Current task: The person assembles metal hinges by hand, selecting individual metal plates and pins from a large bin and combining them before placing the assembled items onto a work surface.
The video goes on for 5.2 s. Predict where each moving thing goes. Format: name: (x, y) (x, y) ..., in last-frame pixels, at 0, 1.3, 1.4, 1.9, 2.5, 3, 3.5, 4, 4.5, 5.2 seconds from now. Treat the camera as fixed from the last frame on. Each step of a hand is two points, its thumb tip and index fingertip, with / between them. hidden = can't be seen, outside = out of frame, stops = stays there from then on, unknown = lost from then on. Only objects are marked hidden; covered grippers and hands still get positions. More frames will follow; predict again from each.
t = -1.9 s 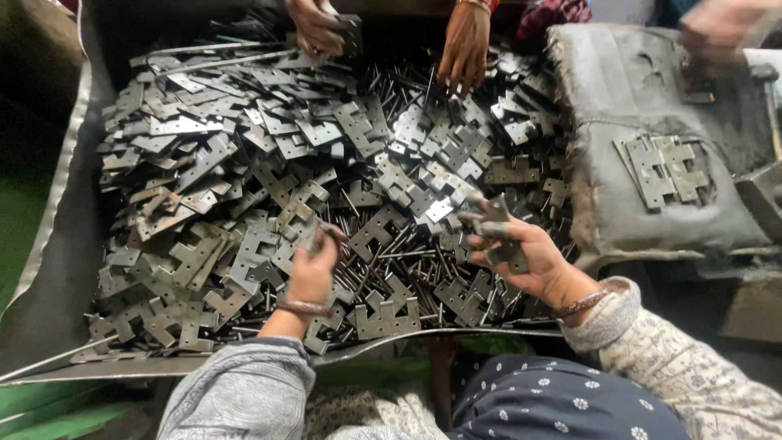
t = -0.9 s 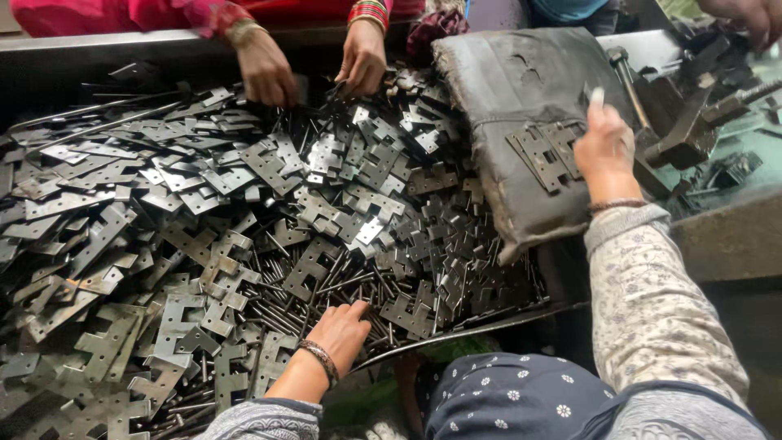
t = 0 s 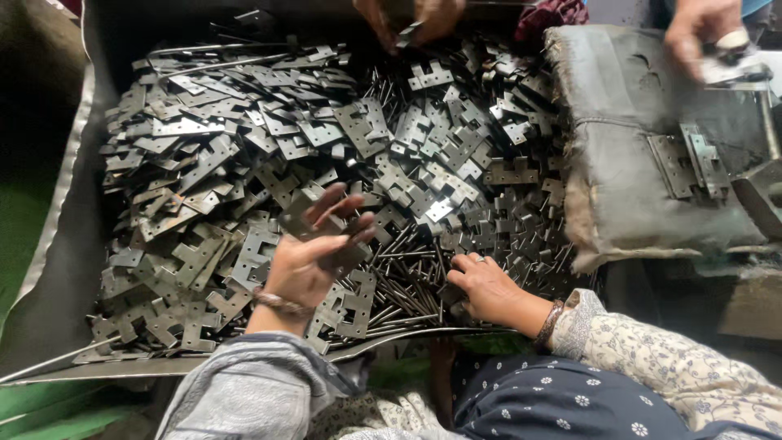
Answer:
notched steel hinge plate: (323, 225) (498, 180) (596, 151) (637, 165) stops
notched steel hinge plate: (457, 293) (512, 186) (609, 152) (654, 162) stops
notched steel hinge plate: hidden hidden hidden (380, 268) (357, 271) (240, 226) (381, 260) outside (717, 161) (717, 161)
notched steel hinge plate: hidden hidden hidden hidden (509, 244) (542, 202) (388, 258) outside (727, 162) (727, 162)
notched steel hinge plate: hidden hidden hidden hidden hidden hidden hidden (357, 293) (372, 278) (333, 283)
left hand: (339, 243)/(338, 200) (411, 289)/(402, 241) (379, 310)/(383, 251) (379, 278)/(369, 271) (357, 282)/(346, 271) (270, 216)/(276, 212) (354, 250)/(397, 245) (340, 313)/(361, 271) (366, 289)/(366, 266) (321, 293)/(319, 289)
right hand: (464, 307)/(453, 280) (516, 192)/(506, 172) (612, 161)/(608, 141) (508, 285)/(485, 261) (524, 252)/(506, 240) (558, 175)/(521, 158) (404, 285)/(369, 245) (743, 137)/(763, 106) (571, 215)/(552, 198) (519, 257)/(504, 244)

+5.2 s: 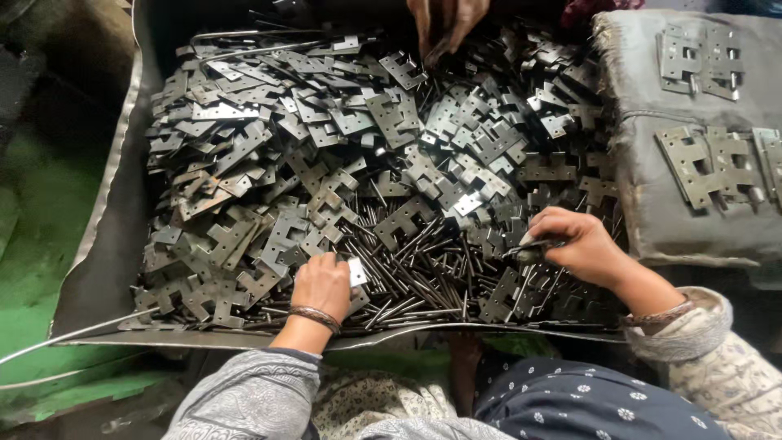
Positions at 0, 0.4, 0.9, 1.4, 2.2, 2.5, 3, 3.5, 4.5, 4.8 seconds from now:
notched steel hinge plate: (354, 271) (352, 250) (425, 255) (764, 143) (697, 147) (697, 147) hidden hidden hidden hidden
notched steel hinge plate: (530, 247) (527, 225) (435, 257) (775, 145) (713, 145) (713, 145) hidden hidden hidden hidden
notched steel hinge plate: hidden hidden hidden hidden (373, 213) (394, 234) (431, 256) (531, 184) (711, 146) (711, 146)
notched steel hinge plate: hidden hidden hidden hidden (518, 264) (531, 232) (455, 230) (541, 189) (725, 147) (725, 147)
notched steel hinge plate: hidden hidden hidden hidden hidden hidden hidden hidden (444, 282) (430, 293)
left hand: (342, 281)/(340, 276) (364, 257)/(366, 250) (401, 237)/(442, 242) (380, 238)/(398, 231) (394, 220)/(383, 211) (383, 235)/(383, 231) (431, 236)/(445, 221) (351, 211)/(321, 183) (431, 271)/(450, 259) (415, 304)/(418, 287)
right hand: (545, 254)/(530, 240) (527, 203)/(519, 188) (440, 277)/(422, 237) (742, 138)/(770, 84) (539, 266)/(521, 252) (556, 214)/(554, 203) (462, 252)/(460, 212) (567, 197)/(556, 169) (562, 292)/(537, 255) (558, 281)/(540, 252)

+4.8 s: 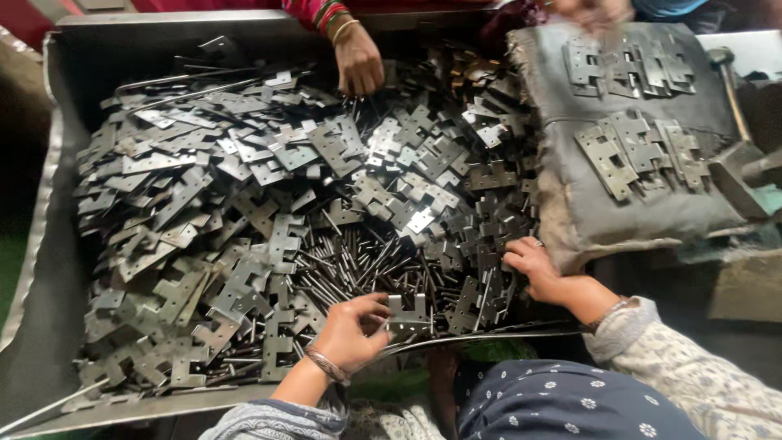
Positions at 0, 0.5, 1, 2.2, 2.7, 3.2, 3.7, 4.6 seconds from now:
notched steel hinge plate: hidden (252, 272) (345, 250) (623, 117) (591, 163) stops
notched steel hinge plate: hidden (489, 271) (441, 236) (628, 121) (604, 160) stops
notched steel hinge plate: hidden hidden hidden hidden (364, 306) (373, 316) (222, 272) (287, 254)
notched steel hinge plate: hidden hidden hidden hidden hidden (472, 249) (469, 248) (474, 267)
left hand: (388, 332)/(389, 314) (220, 222)/(252, 207) (343, 258)/(336, 248) (380, 316)/(358, 291) (377, 311)/(366, 304) (370, 320)/(366, 303) (228, 289)/(227, 228) (292, 238)/(302, 238)
right hand: (526, 285)/(504, 260) (496, 275)/(483, 263) (471, 231)/(460, 222) (632, 151)/(626, 129) (479, 262)/(441, 231) (492, 251)/(462, 242) (486, 230)/(477, 222) (456, 259)/(455, 236)

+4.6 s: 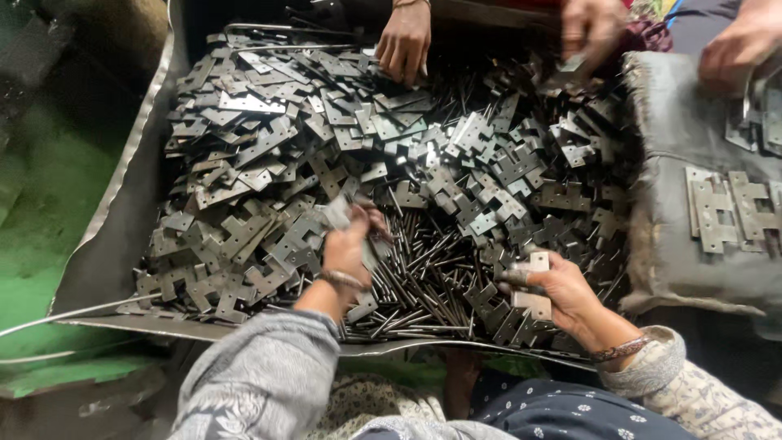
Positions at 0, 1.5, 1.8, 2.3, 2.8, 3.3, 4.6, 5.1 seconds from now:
notched steel hinge plate: (348, 222) (738, 195) (738, 195) (738, 195) hidden hidden hidden hidden
notched steel hinge plate: (533, 285) (752, 197) (752, 197) (752, 197) hidden hidden hidden hidden
notched steel hinge plate: hidden hidden (441, 291) (309, 270) (375, 265) (354, 237) outside (748, 203)
notched steel hinge plate: hidden hidden hidden hidden (554, 265) (485, 237) outside (762, 203)
left hand: (366, 208)/(375, 210) (404, 304)/(415, 287) (394, 294)/(412, 272) (312, 288)/(305, 242) (360, 263)/(365, 259) (372, 242)/(373, 240) (340, 265)/(327, 233) (322, 225)/(322, 219)
right hand: (518, 271)/(519, 249) (602, 234)/(582, 218) (557, 337)/(519, 286) (549, 319)/(533, 311) (574, 284)/(550, 264) (489, 252)/(479, 251) (756, 200)/(759, 180) (500, 254)/(472, 228)

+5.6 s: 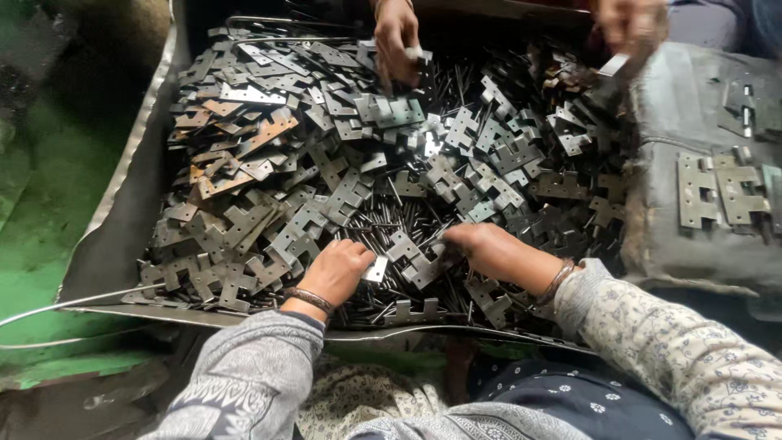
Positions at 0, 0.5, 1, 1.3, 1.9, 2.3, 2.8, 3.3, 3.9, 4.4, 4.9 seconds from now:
notched steel hinge plate: (375, 269) (352, 247) (407, 263) (496, 204) (673, 158) (685, 166) (685, 166) (685, 166) (685, 166) hidden hidden
notched steel hinge plate: (445, 251) (493, 227) (415, 262) (512, 207) (685, 157) (698, 166) (698, 166) (698, 166) (698, 166) hidden hidden
notched steel hinge plate: hidden hidden hidden hidden (337, 263) (318, 193) (361, 286) (369, 301) (413, 250) (759, 163) (749, 164)
notched steel hinge plate: hidden hidden hidden hidden hidden hidden (464, 214) (486, 217) (422, 250) (767, 165) (763, 166)
left hand: (363, 263)/(368, 261) (357, 243)/(359, 242) (397, 238)/(425, 237) (371, 291)/(369, 257) (344, 270)/(341, 258) (331, 240)/(293, 179) (351, 285)/(353, 278) (357, 291)/(360, 289) (390, 223)/(418, 223) (292, 290)/(298, 248) (258, 258)/(264, 249)
right hand: (470, 251)/(442, 240) (499, 203)/(471, 202) (437, 286)/(423, 237) (513, 231)/(491, 210) (632, 170)/(636, 135) (438, 275)/(410, 258) (481, 235)/(465, 222) (506, 231)/(503, 216) (434, 280)/(418, 232) (733, 132)/(729, 107) (621, 157)/(608, 132)

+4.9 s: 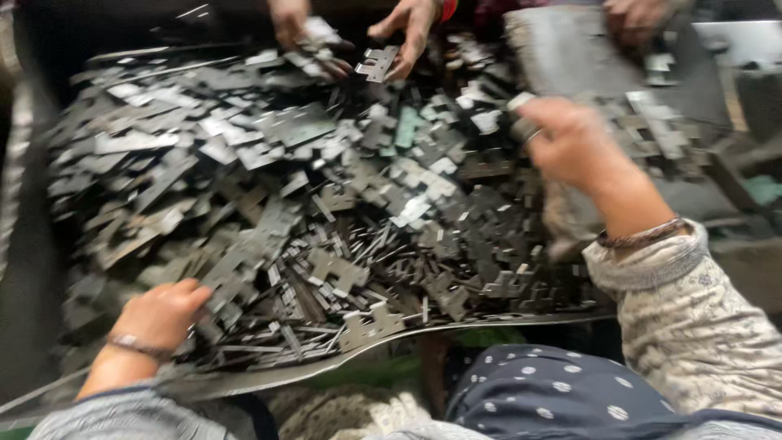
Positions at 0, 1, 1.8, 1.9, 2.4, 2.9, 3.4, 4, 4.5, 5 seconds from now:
notched steel hinge plate: hidden (135, 317) (264, 292) (308, 288) (403, 225) (624, 116) (587, 104) hidden hidden hidden
notched steel hinge plate: hidden (363, 268) (369, 230) (342, 252) (417, 228) (637, 115) (597, 103) hidden hidden hidden
notched steel hinge plate: hidden hidden hidden hidden hidden (238, 240) (300, 323) (300, 322) (318, 299) (312, 281)
notched steel hinge plate: hidden hidden hidden hidden hidden hidden hidden (374, 292) (404, 219) (323, 279)
left hand: (200, 310)/(205, 298) (183, 337)/(181, 290) (289, 256)/(292, 247) (314, 258)/(331, 244) (291, 251)/(280, 220) (254, 239)/(247, 227) (289, 334)/(296, 325) (297, 322)/(304, 318) (322, 276)/(326, 259) (280, 272)/(321, 248)
right hand: (538, 135)/(522, 112) (392, 285)/(388, 268) (409, 230)/(394, 211) (376, 257)/(362, 226) (424, 238)/(408, 210) (622, 112)/(624, 72) (387, 261)/(344, 253) (381, 284)/(375, 280) (402, 172)/(351, 198) (316, 314)/(308, 264)

